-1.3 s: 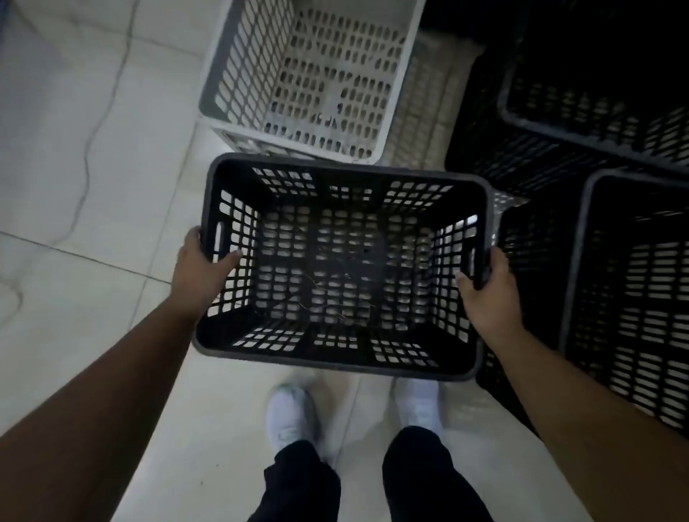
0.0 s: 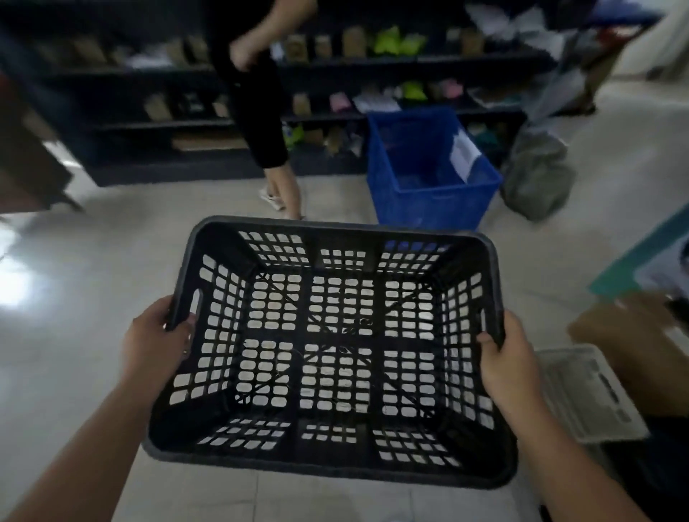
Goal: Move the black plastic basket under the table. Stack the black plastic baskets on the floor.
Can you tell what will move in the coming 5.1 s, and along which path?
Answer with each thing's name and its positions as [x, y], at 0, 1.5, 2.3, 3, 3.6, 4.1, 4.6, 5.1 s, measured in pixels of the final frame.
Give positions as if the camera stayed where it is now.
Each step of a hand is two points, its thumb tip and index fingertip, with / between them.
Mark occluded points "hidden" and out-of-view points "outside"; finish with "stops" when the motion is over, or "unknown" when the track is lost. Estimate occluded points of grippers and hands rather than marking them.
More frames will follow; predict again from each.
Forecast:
black plastic basket with oval slots: [336, 347] outside outside outside outside outside hidden hidden
left hand: [190, 317]/[188, 299] outside outside outside outside unknown
right hand: [486, 332]/[488, 308] outside outside outside outside unknown

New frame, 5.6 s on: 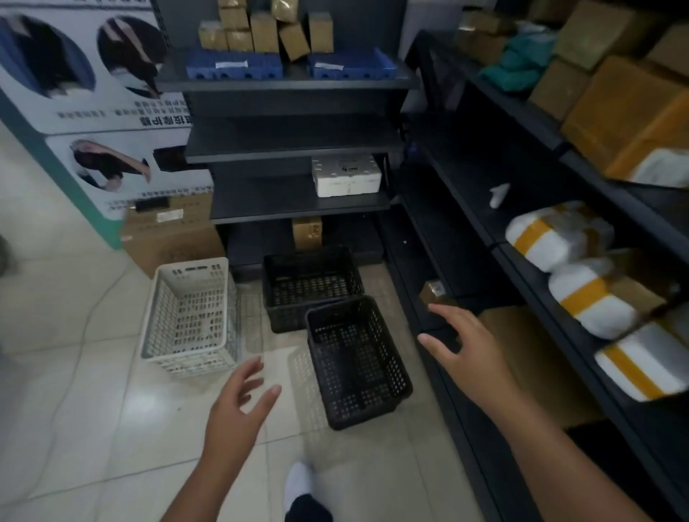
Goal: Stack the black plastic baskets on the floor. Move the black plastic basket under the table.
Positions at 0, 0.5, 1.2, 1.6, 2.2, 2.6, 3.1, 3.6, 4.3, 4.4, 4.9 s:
black plastic basket with square holes: [357, 362] [357, 362] [352, 358] [351, 365] [335, 359] [328, 344] [260, 343] [92, 406] hidden hidden hidden
left hand: [276, 386]/[262, 359] [335, 344]/[317, 340] [358, 388]/[362, 409] [357, 400]/[358, 409] [275, 357]/[277, 360] [262, 337]/[265, 340] [165, 369]/[158, 367] outside unknown
right hand: [420, 338]/[428, 307] [367, 282]/[371, 265] [340, 315]/[339, 298] [341, 312]/[337, 302] [385, 324]/[385, 325] [387, 315]/[384, 318] [316, 278]/[318, 281] [154, 285]/[130, 277] unknown

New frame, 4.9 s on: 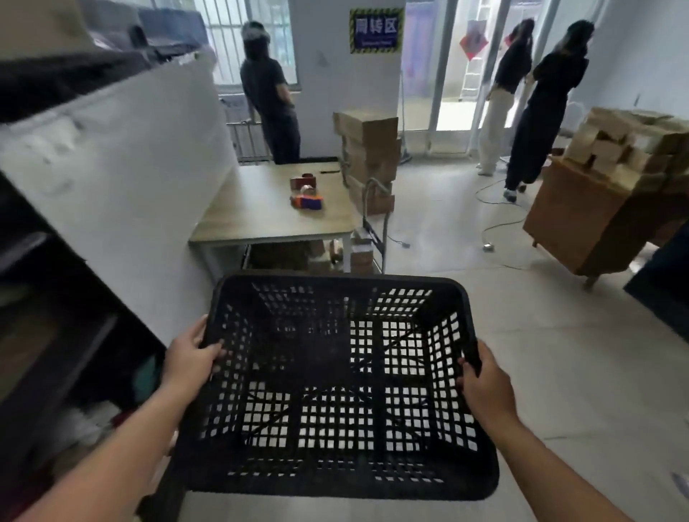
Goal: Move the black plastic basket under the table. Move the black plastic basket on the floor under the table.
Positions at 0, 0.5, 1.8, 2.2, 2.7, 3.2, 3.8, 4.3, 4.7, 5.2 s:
black plastic basket with square holes: [340, 385] [295, 308] [295, 312] [296, 313] [292, 318] stops
left hand: [218, 348]/[211, 316] [204, 299]/[197, 280] [245, 300]/[247, 288] [248, 300]/[241, 293] [245, 281]/[236, 267] [199, 265]/[183, 257] [135, 502]/outside unknown
right hand: [467, 362]/[463, 340] [371, 272]/[367, 263] [340, 291]/[340, 287] [338, 289]/[342, 283] [322, 271]/[328, 263] [255, 233]/[254, 225] [147, 348]/[119, 347] outside unknown

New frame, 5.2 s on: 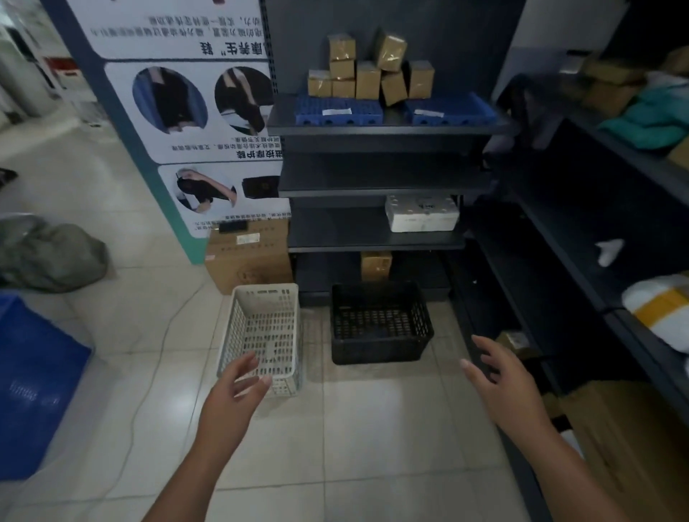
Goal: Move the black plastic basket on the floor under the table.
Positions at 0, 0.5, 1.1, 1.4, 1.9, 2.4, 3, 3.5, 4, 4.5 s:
black plastic basket with long slots: [379, 322] [379, 322] [379, 322] [376, 325] [388, 321] [484, 331] outside hidden hidden hidden
left hand: [269, 376]/[257, 352] [322, 267]/[313, 256] [344, 296]/[334, 290] [336, 312]/[332, 310] [343, 295]/[343, 295] [442, 258]/[446, 254] outside unknown
right hand: [462, 363]/[470, 336] [438, 262]/[446, 252] [420, 296]/[428, 292] [422, 306]/[426, 301] [448, 310]/[448, 307] [600, 394]/[614, 389] unknown

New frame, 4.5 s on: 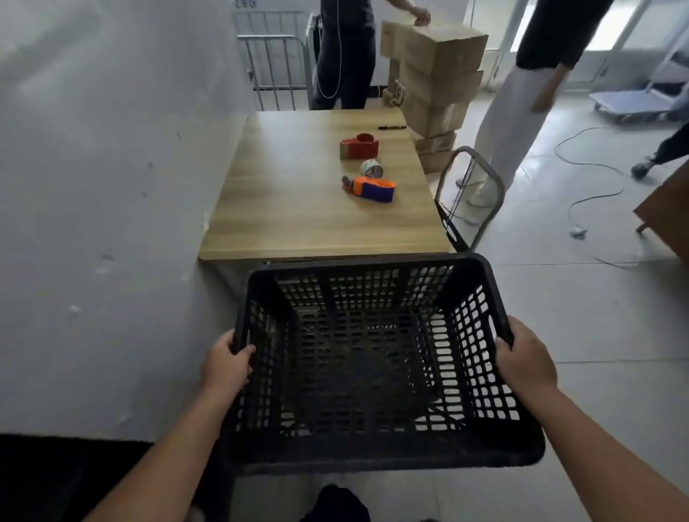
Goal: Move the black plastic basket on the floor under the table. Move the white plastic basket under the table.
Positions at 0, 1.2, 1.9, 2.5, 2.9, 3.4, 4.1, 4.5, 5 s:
black plastic basket with long slots: [377, 366] [366, 322] stops
left hand: [248, 346]/[251, 337] [271, 316]/[265, 311] [269, 318]/[266, 309] [305, 289]/[292, 266] [437, 289]/[436, 256] unknown
right hand: [502, 340]/[495, 327] [451, 301]/[447, 295] [449, 301]/[448, 289] [449, 286]/[462, 267] [576, 366]/[615, 342] unknown

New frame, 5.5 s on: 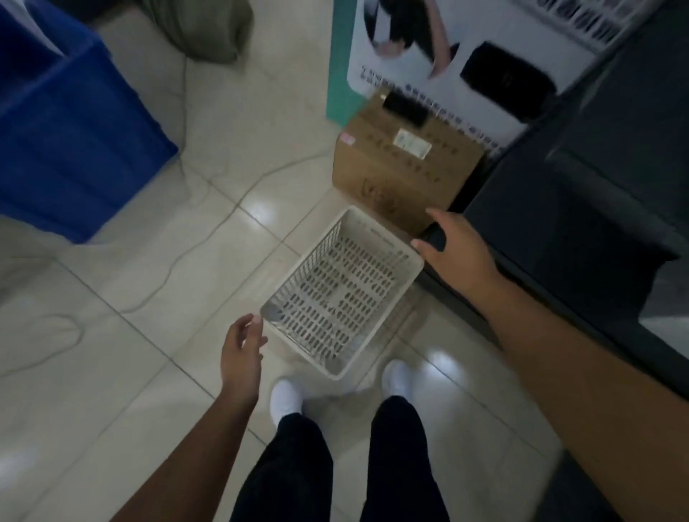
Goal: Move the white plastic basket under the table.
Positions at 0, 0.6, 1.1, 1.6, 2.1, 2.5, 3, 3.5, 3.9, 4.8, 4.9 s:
white plastic basket: [342, 293] [339, 304] [339, 304] [330, 297] [317, 281] [231, 339] outside hidden hidden hidden hidden
left hand: [257, 317]/[255, 317] [291, 334]/[287, 343] [294, 340]/[299, 347] [254, 297]/[253, 301] [198, 289]/[196, 296] outside unknown
right hand: [414, 239]/[430, 208] [387, 245]/[395, 228] [381, 233]/[386, 237] [404, 260]/[406, 266] [410, 234]/[413, 246] [350, 206]/[366, 227] unknown

